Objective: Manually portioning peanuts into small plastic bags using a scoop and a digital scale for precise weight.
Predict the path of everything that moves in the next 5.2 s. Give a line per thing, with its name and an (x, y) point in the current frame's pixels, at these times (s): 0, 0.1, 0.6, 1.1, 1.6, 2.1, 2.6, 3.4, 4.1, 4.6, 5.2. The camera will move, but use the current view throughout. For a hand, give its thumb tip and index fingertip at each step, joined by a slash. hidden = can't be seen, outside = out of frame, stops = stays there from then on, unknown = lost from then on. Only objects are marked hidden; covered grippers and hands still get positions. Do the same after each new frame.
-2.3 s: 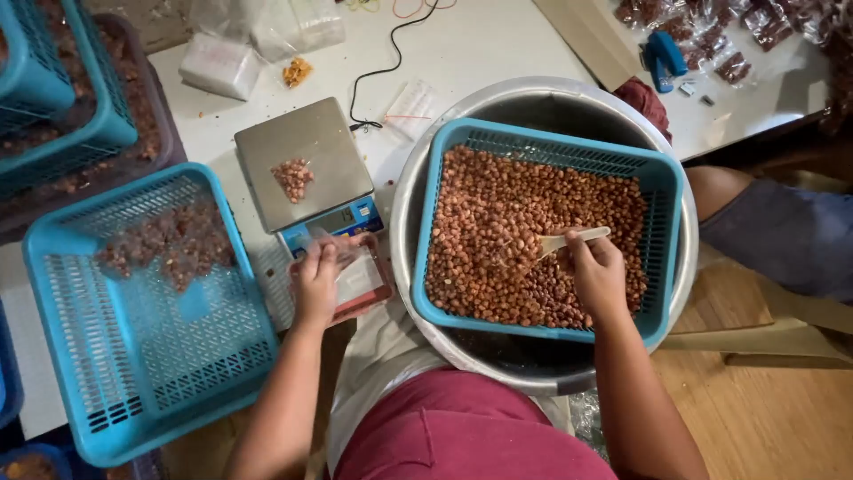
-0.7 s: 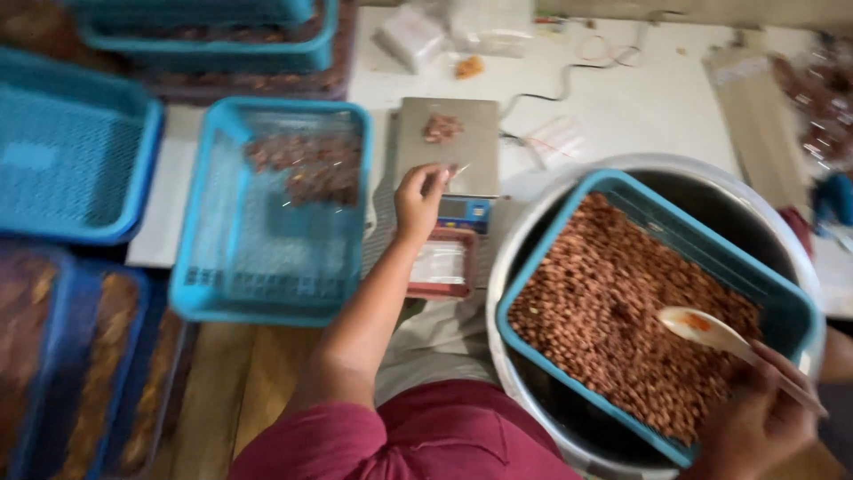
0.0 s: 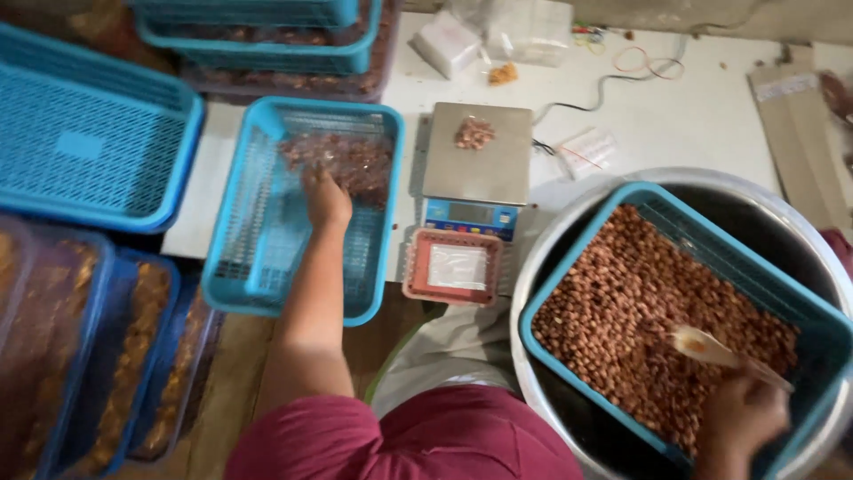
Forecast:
cream plastic spoon: (726, 356) (694, 352) (669, 335) (700, 335) (714, 338) (747, 342) (667, 345) (734, 344) (743, 359) (718, 381) (699, 399)
small clear peanut bag: (320, 167) (338, 165) hidden hidden hidden hidden hidden hidden hidden hidden hidden
small clear peanut bag: (475, 133) (475, 133) (475, 133) (475, 133) (475, 133) (475, 133) (497, 131) (625, 338) (464, 161) stops
small clear peanut bag: hidden hidden (457, 265) (592, 320) (632, 334) (587, 275) (475, 153) (476, 146) (476, 146) (335, 154) (339, 159)
left hand: (341, 184)/(319, 162) (372, 174)/(358, 152) (444, 289)/(455, 257) (607, 339)/(602, 333) (628, 360)/(635, 332) (589, 279)/(604, 282) (515, 142)/(512, 118) (610, 362)/(646, 318) (495, 180)/(492, 158) (346, 143)/(341, 134) (418, 224)/(416, 211)
right hand: (754, 367)/(753, 367) (720, 374)/(713, 358) (694, 336)/(680, 340) (735, 341)/(719, 333) (733, 344)/(716, 339) (790, 345)/(773, 337) (694, 354)/(689, 346) (771, 358)/(753, 344) (787, 370)/(765, 359) unknown

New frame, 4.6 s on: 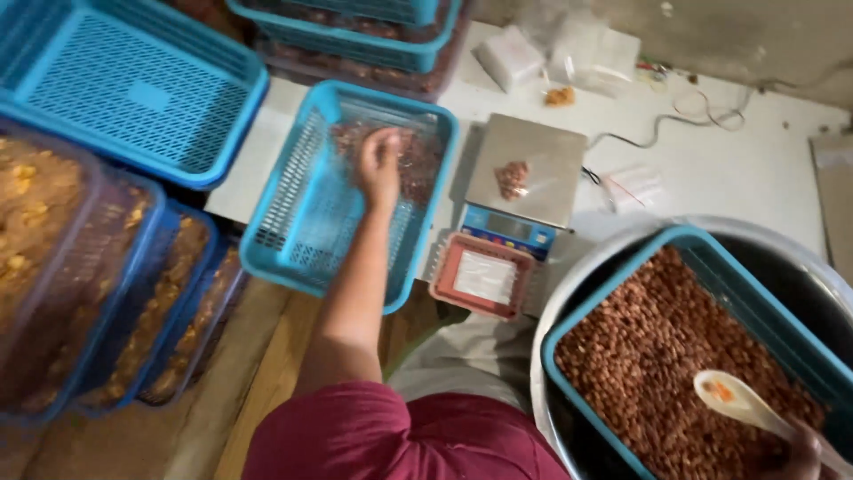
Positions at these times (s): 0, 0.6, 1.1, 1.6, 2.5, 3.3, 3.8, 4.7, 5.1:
cream plastic spoon: (738, 444) (709, 458) (691, 392) (753, 391) (795, 452) (800, 459) outside (721, 405) (786, 407)
small clear peanut bag: (513, 179) (513, 179) (513, 179) (513, 179) (520, 165) (395, 168) hidden hidden hidden
small clear peanut bag: hidden hidden (488, 277) (625, 354) (529, 148) (521, 151) stops
small clear peanut bag: hidden hidden hidden hidden hidden hidden (475, 277) (606, 331) (647, 371)
left hand: (399, 137)/(395, 128) (454, 228)/(454, 216) (473, 272)/(495, 260) (637, 381)/(641, 363) (552, 163)/(541, 140) (415, 193)/(411, 211) (457, 290)/(473, 283) (601, 324)/(621, 325) (646, 392)/(641, 378)

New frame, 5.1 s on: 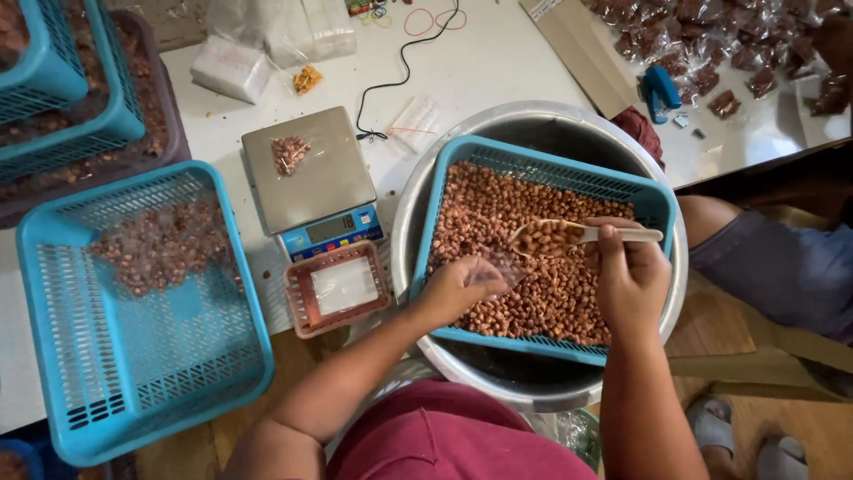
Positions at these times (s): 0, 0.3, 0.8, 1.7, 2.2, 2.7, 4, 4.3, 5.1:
cream plastic spoon: (581, 236) (549, 255) (553, 272) (581, 260) (574, 256) (586, 263) (609, 275) (604, 276) (638, 285)
small clear peanut bag: (291, 155) (291, 155) (291, 155) (427, 235) (488, 286) (301, 184) (301, 195) (306, 193) (217, 280)
small clear peanut bag: (497, 271) (505, 268) (339, 209) (292, 171) (292, 171) (292, 171) hidden hidden hidden
left hand: (506, 287)/(500, 278) (505, 298)/(505, 263) (359, 197)/(364, 194) (450, 253)/(445, 233) (494, 315)/(498, 257) (338, 190)/(318, 165) (390, 197)/(397, 194) (333, 196)/(323, 182) (230, 264)/(206, 247)
right hand: (607, 227)/(588, 224) (567, 267)/(549, 272) (580, 269)/(569, 267) (611, 255)/(593, 253) (605, 256)/(590, 249) (617, 259)/(603, 256) (637, 271)/(624, 269) (629, 270)/(618, 265) (643, 282)/(646, 277)

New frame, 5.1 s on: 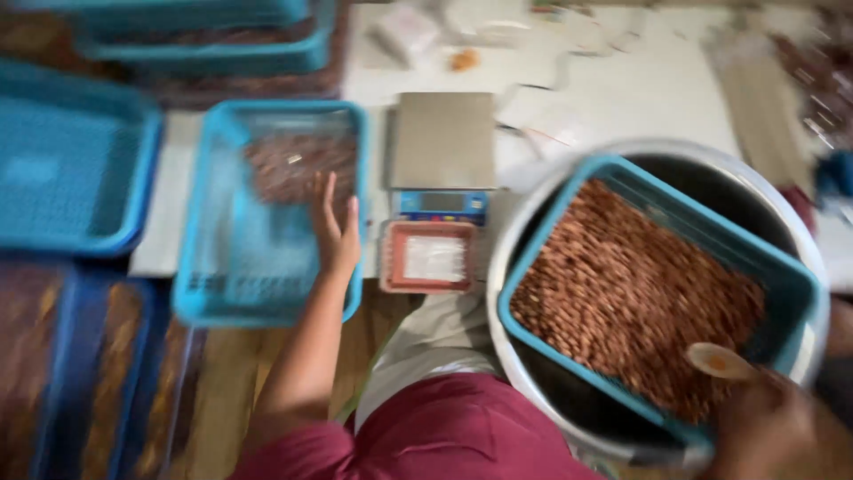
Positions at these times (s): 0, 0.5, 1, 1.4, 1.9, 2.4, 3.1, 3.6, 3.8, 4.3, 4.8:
cream plastic spoon: (744, 372) (658, 325) (678, 308) (669, 301) (696, 293) (704, 294) (730, 288) (640, 298) (636, 292) (656, 292) (673, 291)
small clear peanut bag: hidden (435, 255) (436, 251) (477, 253) (593, 295) (609, 283) (630, 290) (544, 174) (459, 151) stops
small clear peanut bag: hidden hidden hidden hidden hidden hidden hidden hidden hidden (429, 251) (548, 281)
left hand: (354, 202)/(338, 181) (431, 281)/(429, 254) (435, 271)/(434, 262) (487, 240)/(486, 241) (606, 318)/(603, 295) (610, 313)/(627, 281) (628, 324)/(638, 286) (541, 170)/(551, 176) (472, 157)/(468, 139) (419, 275)/(427, 257) (559, 280)/(561, 280)
right hand: (753, 371)/(756, 368) (675, 324)/(663, 328) (704, 309)/(685, 304) (696, 302)/(677, 295) (732, 290)/(709, 283) (736, 299)/(719, 293) (742, 308)/(718, 296) (654, 294)/(641, 302) (648, 288)/(637, 296) (685, 294)/(668, 290) (707, 292)/(688, 287)

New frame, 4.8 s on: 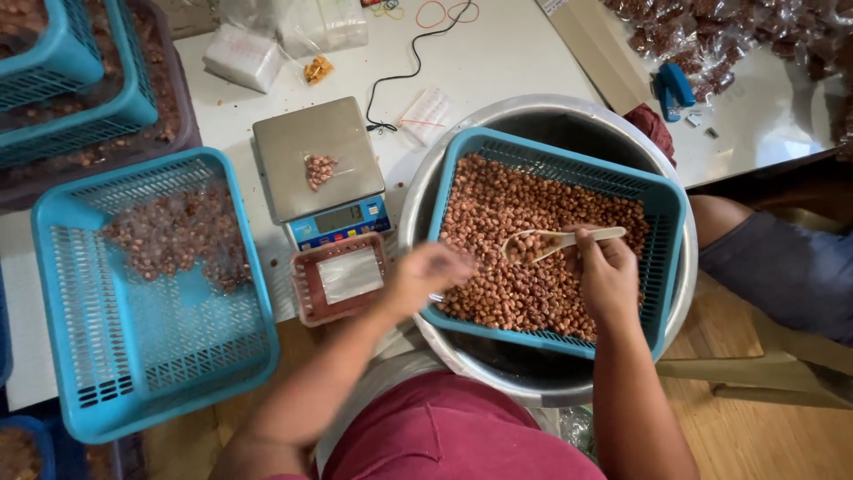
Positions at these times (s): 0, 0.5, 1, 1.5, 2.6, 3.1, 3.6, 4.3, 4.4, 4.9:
cream plastic spoon: (560, 240) (554, 250) (559, 272) (578, 257) (582, 250) (553, 269) (586, 254) (603, 255) (604, 257) (576, 256)
small clear peanut bag: (321, 171) (321, 171) (321, 171) (312, 169) (402, 218) (300, 174) (300, 177) (300, 177) (300, 177) (394, 187)
small clear peanut bag: (446, 271) (512, 266) (407, 186) (306, 142) (294, 149) (341, 146) (491, 274) (377, 216) (341, 202) (314, 177)
left hand: (458, 265)/(461, 264) (513, 291)/(512, 263) (397, 184)/(414, 186) (337, 167)/(335, 164) (410, 225)/(416, 216) (348, 142)/(329, 121) (493, 301)/(505, 253) (395, 209)/(402, 208) (365, 194)/(365, 192) (380, 173)/(372, 155)
right hand: (586, 232)/(571, 232) (576, 261)/(558, 262) (588, 264)/(572, 280) (603, 251)/(585, 250) (606, 252)/(597, 246) (571, 263)/(559, 266) (609, 249)/(592, 247) (632, 246)/(617, 245) (633, 249)/(617, 248) (599, 254)/(587, 249)

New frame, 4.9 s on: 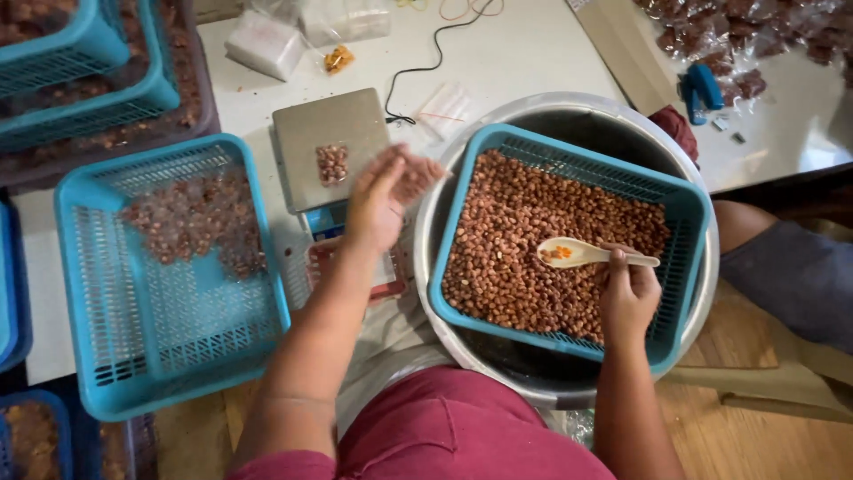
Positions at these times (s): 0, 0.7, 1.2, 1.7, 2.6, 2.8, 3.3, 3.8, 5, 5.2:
cream plastic spoon: (593, 253) (602, 246) (622, 258) (616, 248) (581, 213) (542, 235) (549, 239) (566, 248) (596, 247) (604, 245)
small clear peanut bag: (413, 176) (519, 267) (350, 127) (329, 133) (329, 133) (329, 133) (329, 133) (329, 133) (432, 190) (499, 260)
small clear peanut bag: (332, 163) (332, 163) (332, 163) (333, 189) (222, 256) hidden hidden hidden hidden hidden
small clear peanut bag: hidden hidden hidden hidden (370, 262) (362, 263) (434, 274) (525, 262) (329, 160) (329, 160)
left hand: (399, 161)/(392, 142) (523, 292)/(531, 238) (367, 127)/(372, 121) (336, 187)/(337, 179) (354, 284)/(362, 265) (362, 287)/(364, 265) (433, 259)/(440, 254) (519, 284)/(529, 251) (410, 172)/(417, 166) (508, 283)/(517, 242)
right hand: (618, 252)/(605, 247) (627, 256)/(615, 243) (653, 263)/(641, 253) (646, 257)/(635, 245) (600, 219)/(593, 217) (560, 230)/(550, 233) (570, 226)/(564, 234) (581, 255)/(565, 253) (623, 243)/(607, 238) (632, 239)/(614, 235)

